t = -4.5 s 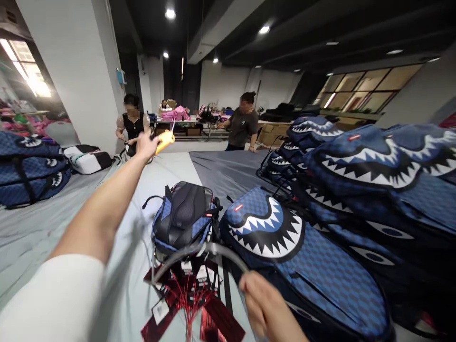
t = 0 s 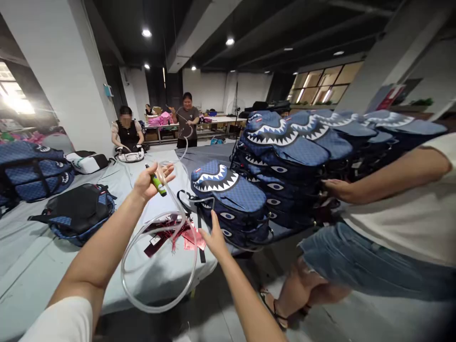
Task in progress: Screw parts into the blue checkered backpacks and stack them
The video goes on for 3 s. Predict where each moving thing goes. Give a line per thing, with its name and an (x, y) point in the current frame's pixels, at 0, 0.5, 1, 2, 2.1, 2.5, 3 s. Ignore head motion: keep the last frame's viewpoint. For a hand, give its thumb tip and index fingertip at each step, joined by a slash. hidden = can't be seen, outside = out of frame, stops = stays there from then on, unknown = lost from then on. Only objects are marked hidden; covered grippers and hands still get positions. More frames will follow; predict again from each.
clear plastic air hose: (160, 261) (172, 171) (192, 169) (184, 214) (192, 204) (189, 188) (186, 187)
green and black pen-shaped screwdriver: (157, 182) hidden hidden hidden (187, 192) (175, 210) (160, 231)
left hand: (156, 161)/(166, 161) (140, 144)/(139, 139) (206, 223)/(218, 222) (190, 202)/(192, 203) (188, 193)/(190, 193) (182, 232)/(188, 228) (169, 241)/(169, 245)
right hand: (204, 228)/(213, 210) (208, 213)/(214, 204) (221, 240)/(227, 234) (194, 238)/(190, 244) (201, 227)/(197, 233) (211, 222)/(210, 230) (207, 226)/(207, 232)

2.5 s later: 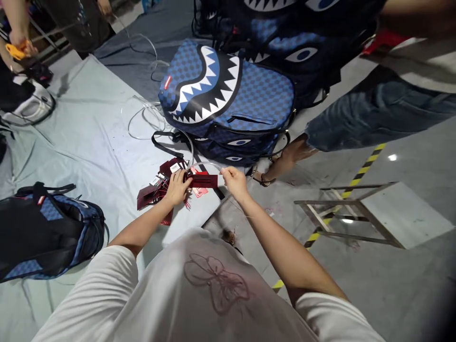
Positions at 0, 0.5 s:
green and black pen-shaped screwdriver: (163, 174) (159, 200)
left hand: (187, 189)/(190, 181) (176, 204)/(179, 206)
right hand: (222, 167)/(221, 175) (210, 167)/(212, 172)

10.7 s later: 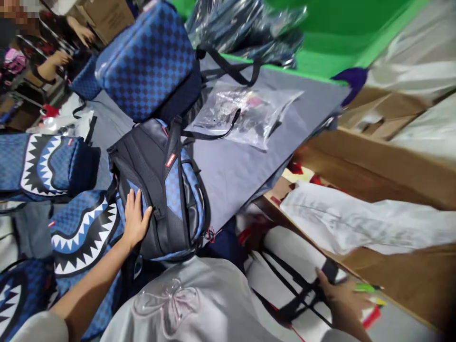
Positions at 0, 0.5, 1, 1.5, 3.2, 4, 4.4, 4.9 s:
green and black pen-shaped screwdriver: hidden hidden (277, 205) (186, 227) (227, 205) (219, 194) (210, 203) (212, 201)
blue checkered backpack with black back panel: (161, 190) (161, 190) (171, 198) (187, 232) (185, 226) (185, 217) (178, 226) (176, 223)
left hand: (147, 208)/(136, 192) (149, 208)/(138, 194) (157, 220)/(137, 211) (190, 269)/(171, 262) (195, 205)/(184, 205) (199, 207)/(188, 205) (197, 211)/(195, 206) (200, 212)/(195, 207)

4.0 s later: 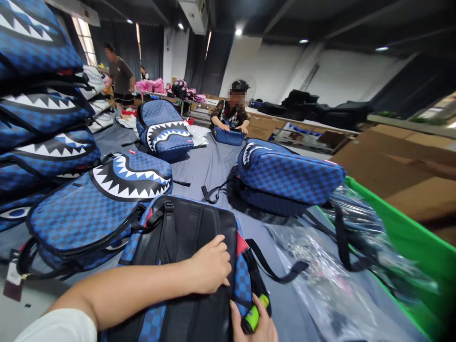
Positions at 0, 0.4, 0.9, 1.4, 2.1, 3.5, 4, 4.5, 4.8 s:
green and black pen-shaped screwdriver: (255, 314) (300, 323) (280, 318) (276, 291) (278, 288) hidden hidden outside outside
blue checkered backpack with black back panel: (185, 271) (184, 274) (187, 268) (185, 256) (184, 253) (173, 302) (161, 317) outside (150, 325)
left hand: (230, 291)/(223, 274) (235, 296)/(236, 288) (238, 301)/(233, 288) (241, 299)/(230, 282) (233, 299)/(233, 285) (224, 295)/(222, 274) unknown
right hand: (234, 306)/(255, 299) (311, 322)/(288, 289) (262, 293)/(260, 303) (252, 276)/(252, 290) (253, 272)/(255, 292) unknown

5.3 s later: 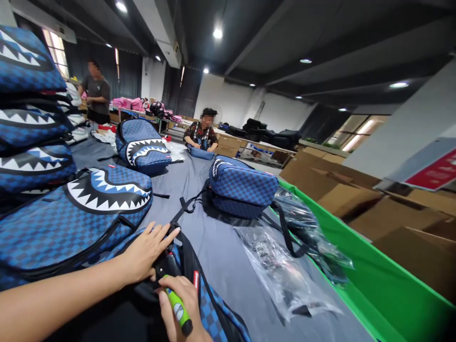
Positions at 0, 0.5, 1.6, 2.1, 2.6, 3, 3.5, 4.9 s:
green and black pen-shaped screwdriver: (177, 309) (182, 246) (186, 255) (184, 277) (183, 282) (180, 285) (180, 285) (173, 286)
blue checkered backpack with black back panel: (146, 304) (151, 324) (148, 319) (154, 321) (149, 321) (150, 322) (152, 326) (157, 322)
left hand: (157, 273)/(180, 230) (163, 259)/(177, 226) (178, 265)/(183, 231) (166, 254)/(176, 231) (167, 251)/(174, 232) (170, 254)/(176, 234) (166, 250)/(174, 233) (170, 261)/(179, 231)
right hand: (165, 294)/(160, 284) (165, 265)/(182, 231) (173, 261)/(185, 236) (173, 285)/(170, 276) (175, 289)/(165, 277) (173, 289)/(164, 282) (173, 289)/(163, 284) (168, 286)/(164, 280)

